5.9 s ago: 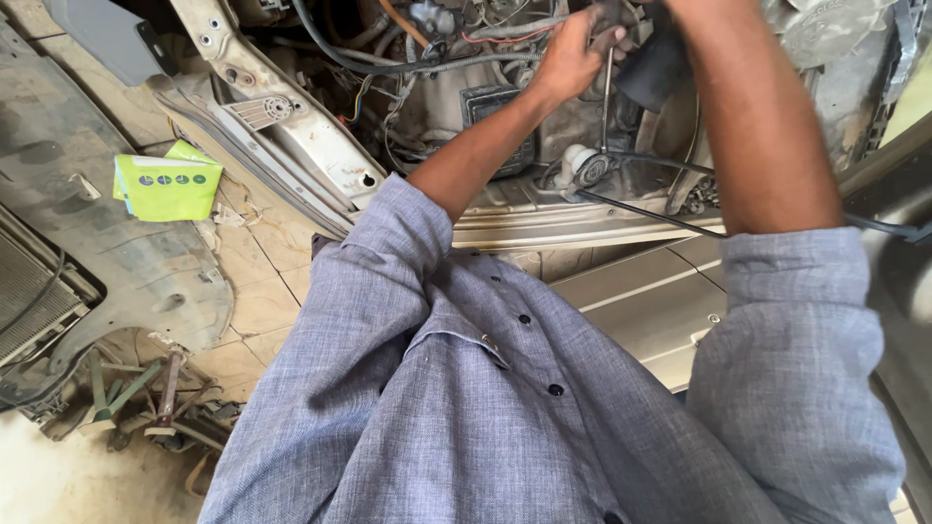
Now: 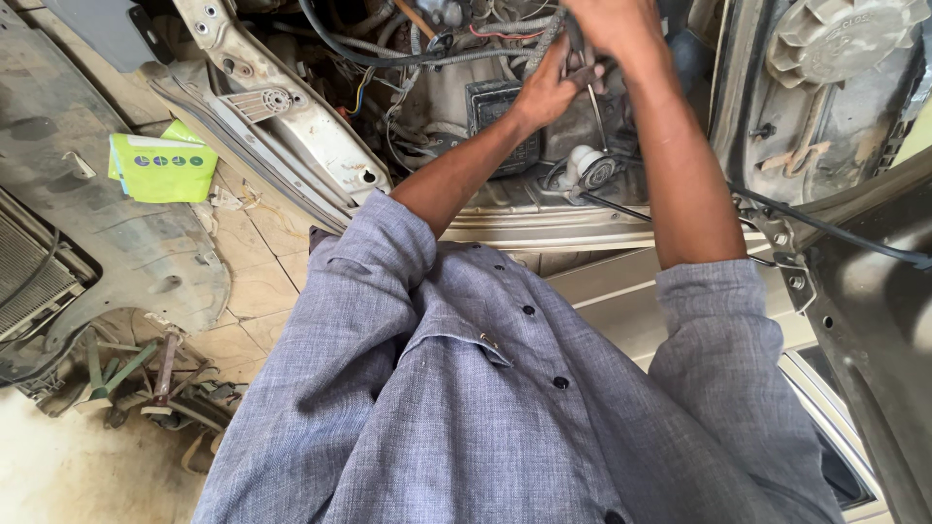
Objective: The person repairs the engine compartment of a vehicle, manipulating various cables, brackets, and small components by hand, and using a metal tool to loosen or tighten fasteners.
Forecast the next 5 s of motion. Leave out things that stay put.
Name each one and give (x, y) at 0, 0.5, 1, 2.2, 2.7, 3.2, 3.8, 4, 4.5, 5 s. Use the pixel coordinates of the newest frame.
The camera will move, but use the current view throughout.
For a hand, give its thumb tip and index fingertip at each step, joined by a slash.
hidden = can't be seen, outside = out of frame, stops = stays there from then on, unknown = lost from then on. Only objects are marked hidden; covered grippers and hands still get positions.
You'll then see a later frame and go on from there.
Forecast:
metal T-handle socket wrench: (585, 61) (609, 61) (610, 65) (587, 63) (606, 60) (595, 48) (578, 29) (572, 21) (473, 68) (360, 121)
left hand: (597, 69)/(589, 45) (619, 78)/(609, 46) (616, 53)/(611, 38) (596, 81)/(589, 49) (618, 75)/(611, 31) (622, 66)/(621, 44) (585, 62)/(600, 48) (554, 66)/(579, 52) (457, 15)/(450, 26) (350, 94)/(339, 94)

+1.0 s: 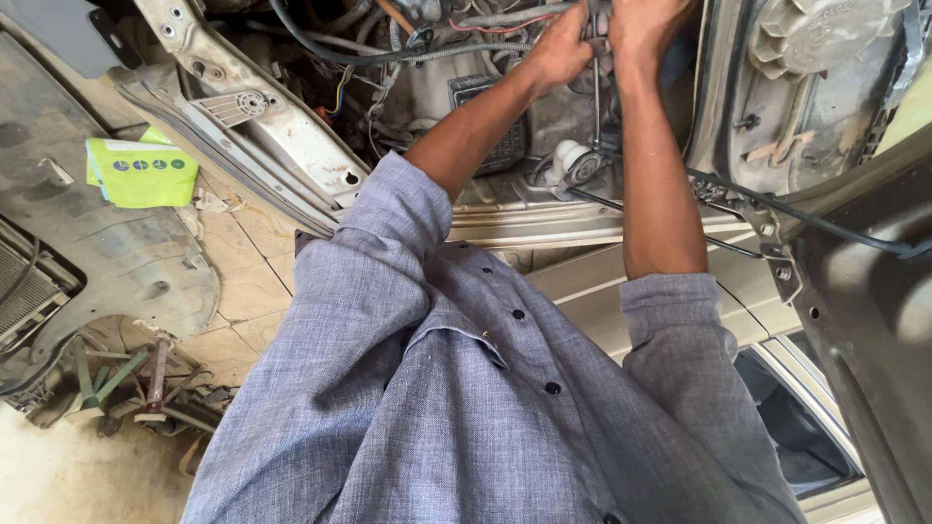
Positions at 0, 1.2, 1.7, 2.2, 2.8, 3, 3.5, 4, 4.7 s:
metal T-handle socket wrench: (596, 55) (572, 55) (592, 51) (579, 39) (561, 20) (554, 13) (455, 64) (339, 123) (339, 158)
left hand: (601, 43)/(596, 28) (582, 73)/(574, 39) (604, 66)/(595, 22) (607, 57)/(606, 34) (570, 53)/(584, 39) (539, 58)/(564, 43) (437, 9)/(431, 20) (328, 96)/(316, 97) (342, 140)/(331, 140)

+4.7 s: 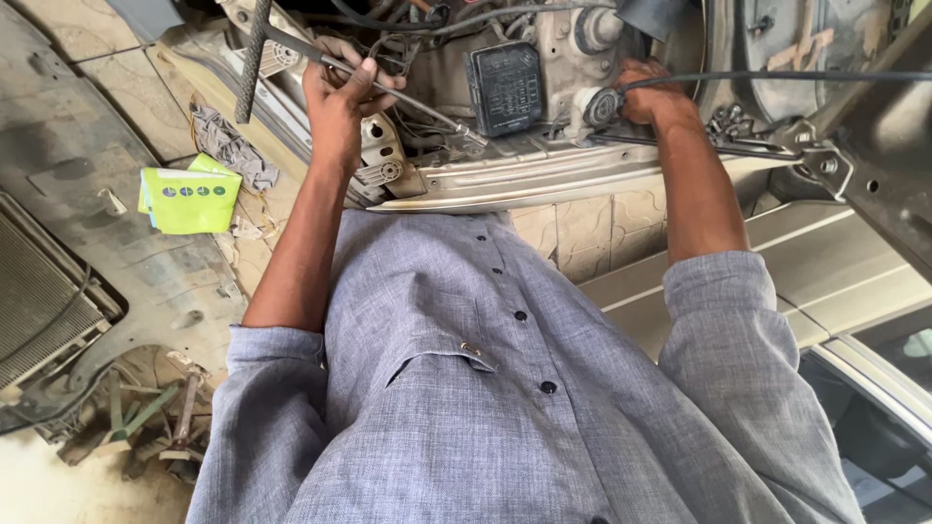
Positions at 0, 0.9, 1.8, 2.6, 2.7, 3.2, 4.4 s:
metal T-handle socket wrench: (364, 79) (356, 69) (355, 68) (356, 65) stops
left hand: (367, 59)/(357, 60) (357, 47)/(344, 49) (357, 48)/(348, 49) (357, 42)/(343, 45) stops

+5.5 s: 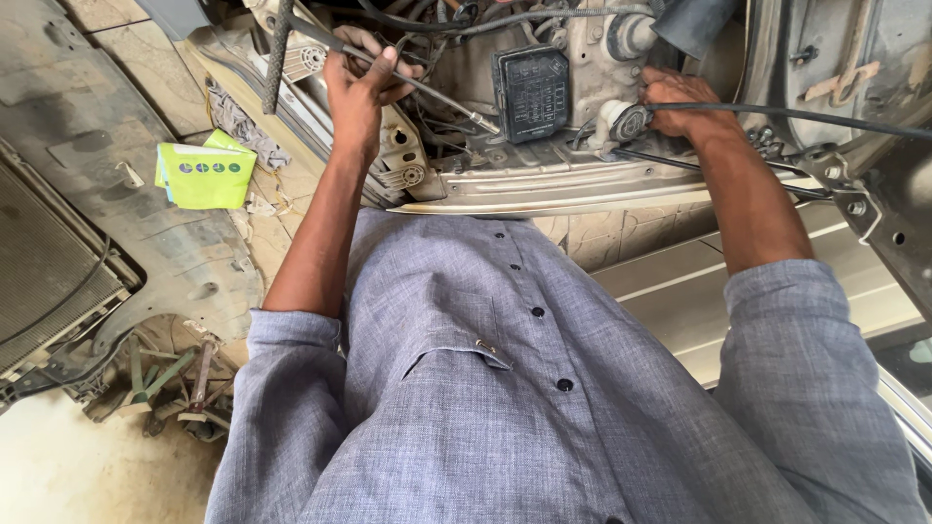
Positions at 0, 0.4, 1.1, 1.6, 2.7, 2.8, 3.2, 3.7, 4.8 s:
right hand: (646, 124)/(647, 97) (645, 126)/(630, 111) (650, 125)/(629, 107) (650, 130)/(630, 97) (633, 126)/(642, 98) stops

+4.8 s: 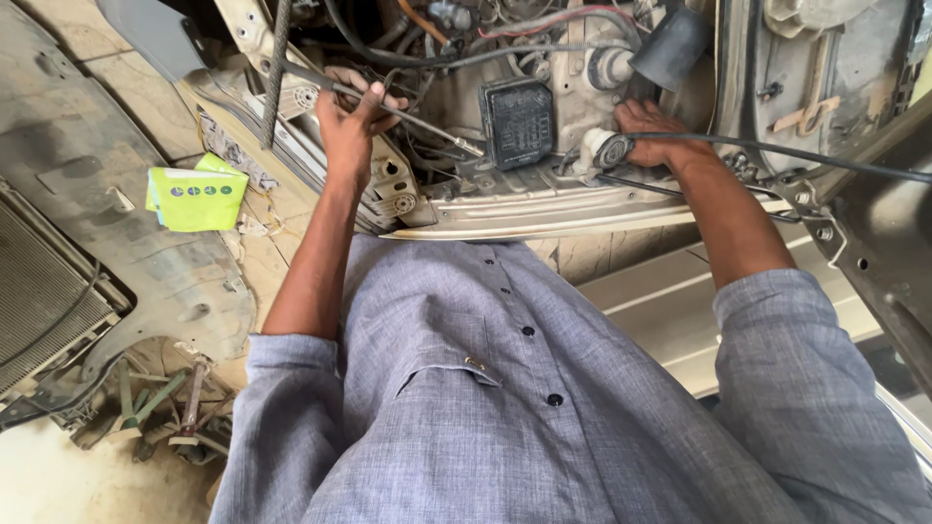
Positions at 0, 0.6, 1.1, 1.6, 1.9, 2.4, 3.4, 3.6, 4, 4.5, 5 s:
metal T-handle socket wrench: (376, 105) (384, 99) (379, 99) (378, 99) (387, 102) (383, 97) (583, 42) (593, 41) (598, 45) (603, 51) (616, 49)
left hand: (376, 84)/(363, 86) (384, 75)/(372, 80) (381, 77)/(366, 80) (381, 75)/(369, 80) (386, 78)/(368, 86) (384, 74)/(370, 78) (589, 27)/(588, 21) (601, 46)/(595, 30) (604, 44)/(600, 30) (609, 44)/(605, 29) (628, 52)/(613, 19)
right hand: (612, 148)/(620, 119) (614, 144)/(628, 122) (612, 144)/(624, 126) (616, 139)/(623, 114) (613, 146)/(618, 119) (618, 144)/(623, 123) (713, 144)/(701, 129) (691, 156)/(685, 136) (699, 159)/(695, 139) (696, 153)/(692, 137) (698, 88)/(717, 35)

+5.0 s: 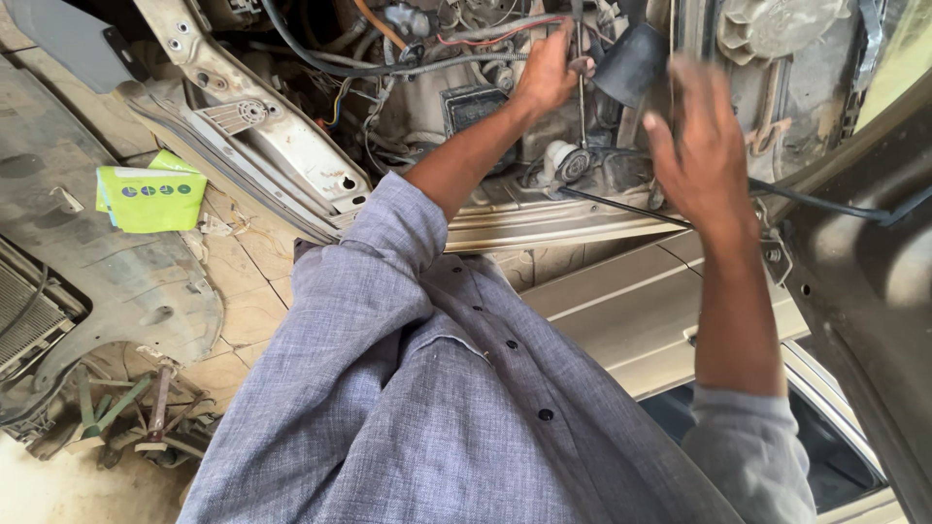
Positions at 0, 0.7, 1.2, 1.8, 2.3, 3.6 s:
metal T-handle socket wrench: (580, 55) (575, 48) (556, 56) (569, 70) (592, 71) (569, 55)
left hand: (591, 58)/(575, 24) (586, 62)/(577, 35) (583, 78)/(575, 45) (577, 91)/(571, 69) (607, 74)/(603, 57) (581, 91)/(584, 74)
right hand: (652, 113)/(670, 60) (611, 8)/(617, 11) (532, 49)/(540, 31) (531, 69)/(522, 43) unknown

